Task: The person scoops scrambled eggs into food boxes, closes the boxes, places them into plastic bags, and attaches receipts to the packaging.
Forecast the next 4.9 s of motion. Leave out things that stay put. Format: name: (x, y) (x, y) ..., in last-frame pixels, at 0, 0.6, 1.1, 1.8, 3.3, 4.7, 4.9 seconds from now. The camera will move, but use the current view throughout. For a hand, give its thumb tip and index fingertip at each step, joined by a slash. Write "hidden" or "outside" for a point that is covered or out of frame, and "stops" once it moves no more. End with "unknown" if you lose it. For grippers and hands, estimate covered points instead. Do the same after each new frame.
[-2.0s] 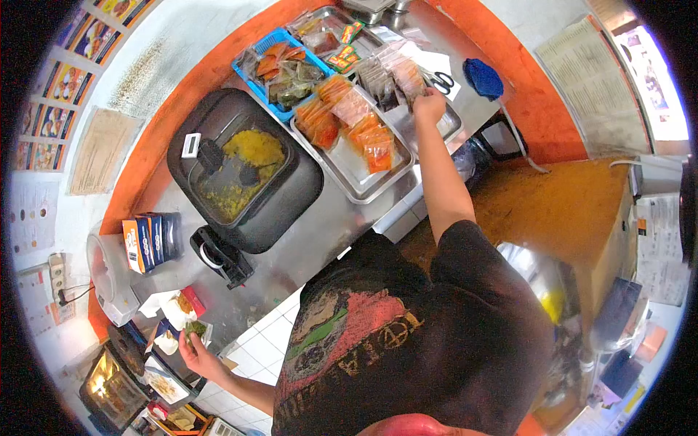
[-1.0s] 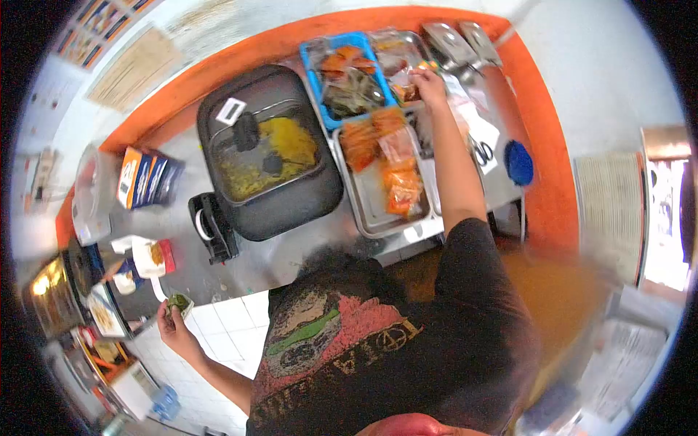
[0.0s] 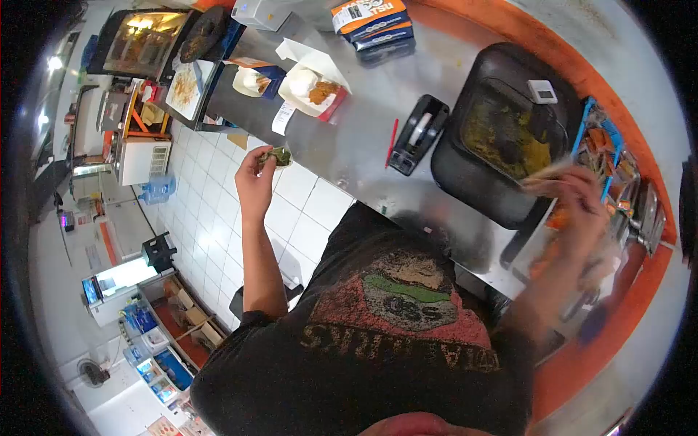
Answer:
small packet of green relish: (279, 157) (247, 79) stops
bunch of sauce sachets: (549, 179) (313, 83) stops
black mesh food cover: (507, 133) (507, 133) (507, 133) (561, 91) (545, 45) stops
dark serving scoop: (509, 149) (509, 149) (509, 149) (509, 149) (525, 167) (510, 143) (417, 111)
left hand: (273, 159)/(271, 149) (238, 87)/(231, 82) (250, 96)/(248, 81) (481, 165)/(498, 146) (471, 167)/(475, 166) (408, 174)/(417, 168) (339, 143)/(343, 136)
right hand: (561, 189)/(564, 176) (308, 84)/(312, 73) (490, 200)/(495, 186) (535, 180)/(547, 166) (519, 181)/(521, 187) (525, 158)/(526, 167) (440, 119)/(439, 124)

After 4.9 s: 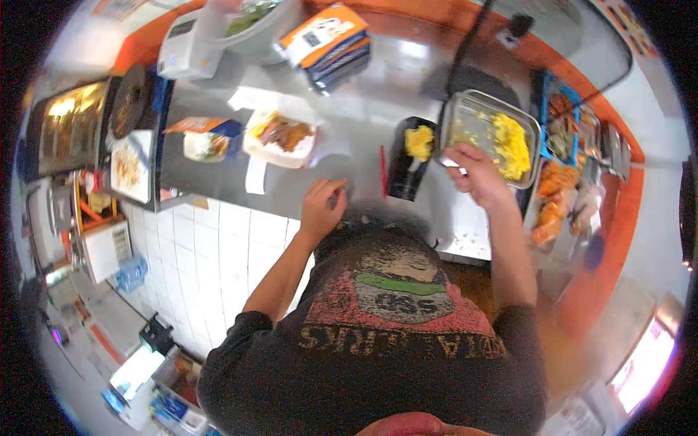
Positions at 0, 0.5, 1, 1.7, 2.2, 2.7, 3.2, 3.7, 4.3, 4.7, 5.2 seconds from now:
small packet of green relish: (205, 145) (205, 145) (203, 151) (199, 161) (188, 154) (282, 153) stops
dark serving scoop: (420, 144) (286, 146) (425, 131) (501, 163) (501, 175) (520, 185) (516, 150) (507, 154) (477, 159) (484, 134) (231, 158)
left hand: (344, 195)/(347, 187) (274, 199)/(271, 192) (264, 143)/(260, 136) (188, 167)/(192, 166) (185, 160)/(185, 153) (249, 142)/(241, 133) (274, 139)/(266, 127) (270, 139)/(262, 129) (351, 159)/(351, 148) (300, 183)/(299, 175) (220, 202)/(218, 196)
right hand: (449, 150)/(449, 155) (304, 157)/(307, 152) (433, 154)/(432, 154) (501, 182)/(500, 187) (502, 193)/(500, 198) (511, 200)/(512, 196) (509, 163)/(510, 165) (506, 163)/(509, 170) (488, 162)/(488, 168) (502, 145)/(500, 152) (262, 149)/(265, 155)

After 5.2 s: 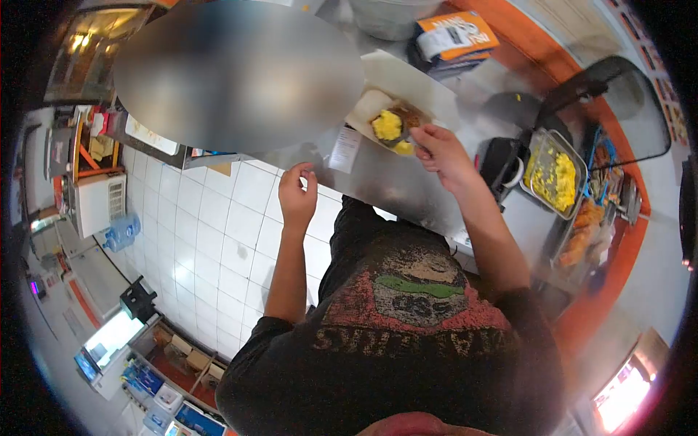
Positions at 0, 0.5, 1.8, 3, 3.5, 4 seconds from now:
dark serving scoop: (388, 128) hidden (556, 187) stops
white and red food box: (390, 120) (390, 120) (393, 126) (384, 128) (382, 132) (397, 129)
left hand: (311, 173)/(309, 165) (246, 154)/(245, 145) (345, 113)/(346, 106) (349, 140)/(360, 110) (350, 144)/(357, 126) (381, 146)/(407, 127)
right hand: (414, 128)/(414, 136) (303, 113)/(309, 109) (428, 151)/(433, 147) (392, 164)/(412, 138) (395, 169)/(397, 150) (508, 203)/(517, 204)

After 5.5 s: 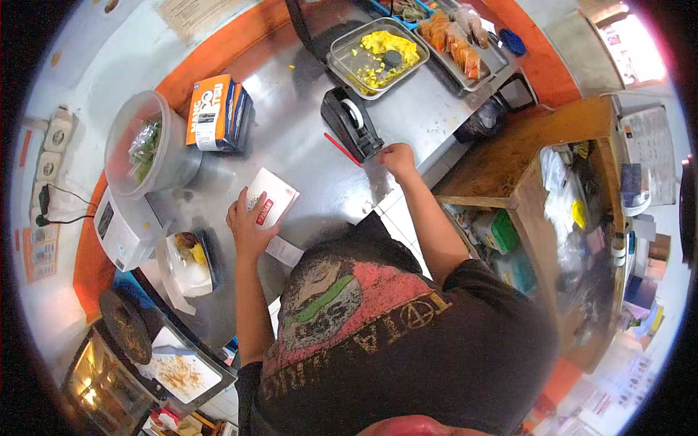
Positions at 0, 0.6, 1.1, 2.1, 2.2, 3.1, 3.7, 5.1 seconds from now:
white and red food box: (268, 199) (271, 194) (263, 186) (256, 194) (261, 190) stops
orange and blue food box: (191, 264) (191, 264) (191, 264) (191, 264) (191, 264) (189, 264) (204, 262) (207, 259)
white paper receipt: (285, 252) (285, 252) (285, 252) (258, 207) (261, 205) (262, 212) stops
left hand: (276, 224)/(265, 196) (281, 219)/(240, 190) (272, 209)/(242, 189) (248, 216)/(239, 203) (253, 213)/(243, 200) (186, 303)/(178, 307) (196, 297)/(198, 301) (218, 292)/(206, 289)
right hand: (381, 157)/(381, 156) (275, 211)/(289, 203) (379, 129)/(389, 123) (330, 179)/(329, 174) (292, 184)/(290, 176) (172, 239)/(161, 232) (189, 240)/(191, 231) (219, 251)/(198, 250)

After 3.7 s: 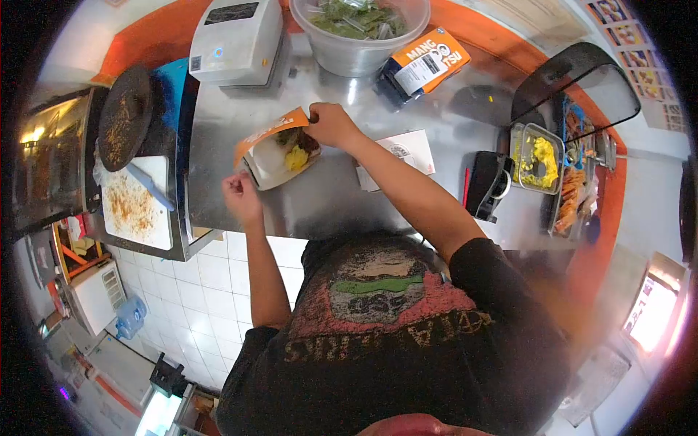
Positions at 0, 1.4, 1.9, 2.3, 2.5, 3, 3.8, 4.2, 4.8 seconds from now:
orange and blue food box: (278, 149) (281, 149) (294, 140) (296, 144) (297, 145) (298, 150) (382, 160) (480, 58) (451, 56)
stack of orange and blue boxes: (423, 66) (423, 66) (423, 66) (423, 66) (423, 66) (423, 66) (423, 66) (423, 66) (425, 84)
left hand: (244, 174)/(242, 179) (269, 190)/(261, 176) (298, 165)/(289, 130) (302, 171)/(301, 136) (302, 172)/(302, 137) (306, 174)/(303, 135) (406, 192)/(378, 130) (485, 96)/(489, 46) (478, 37)/(462, 50)
right hand: (306, 126)/(315, 120) (316, 162)/(298, 140) (322, 159)/(310, 138) (495, 210)/(507, 209) (495, 206)/(501, 204) (478, 226)/(478, 227) (399, 172)/(415, 174) (496, 90)/(475, 80) (506, 84)/(465, 71)

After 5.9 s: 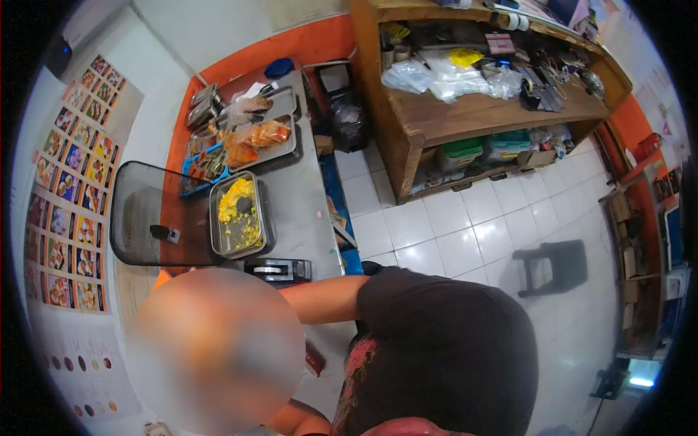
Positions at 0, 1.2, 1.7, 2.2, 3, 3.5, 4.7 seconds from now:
orange and blue food box: (166, 283) (443, 85) stops
stack of orange and blue boxes: hidden (451, 95) (442, 108) stops
clear plastic bag: (456, 78) (456, 78) (456, 78) (454, 78) (469, 82) (505, 68) (518, 59)
right hand: (180, 286)/(191, 275) (461, 70)/(444, 79) (467, 84)/(469, 83) (469, 80)/(467, 77) (474, 63)/(475, 67) (510, 49)/(511, 55) (520, 44)/(518, 43)

